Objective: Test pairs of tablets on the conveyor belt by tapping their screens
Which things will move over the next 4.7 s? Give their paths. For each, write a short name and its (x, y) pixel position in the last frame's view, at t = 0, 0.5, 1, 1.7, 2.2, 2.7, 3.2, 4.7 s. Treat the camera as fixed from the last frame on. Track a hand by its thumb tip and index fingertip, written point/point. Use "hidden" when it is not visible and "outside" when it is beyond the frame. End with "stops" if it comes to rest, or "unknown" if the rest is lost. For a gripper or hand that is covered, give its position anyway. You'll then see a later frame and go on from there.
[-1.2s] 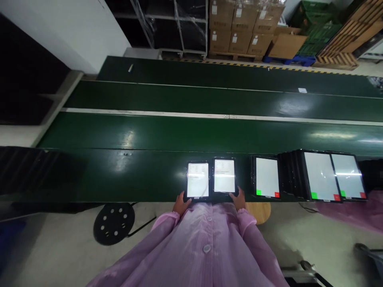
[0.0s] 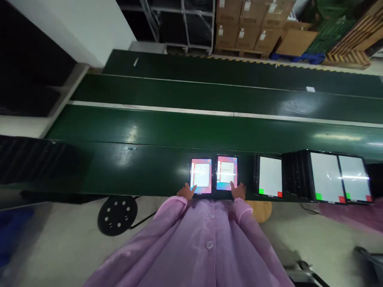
left hand: (196, 185)/(189, 188) (197, 188)/(195, 189) (205, 193)/(203, 197) (206, 195)/(204, 199) (204, 193)/(202, 196) (205, 190)/(203, 194) (206, 191)/(203, 193) (205, 182)/(205, 185)
right hand: (232, 181)/(239, 183) (221, 184)/(221, 187) (223, 187)/(223, 190) (232, 187)/(231, 190) (212, 191)/(211, 194) (227, 182)/(225, 184) (228, 184)/(227, 187) (209, 181)/(209, 182)

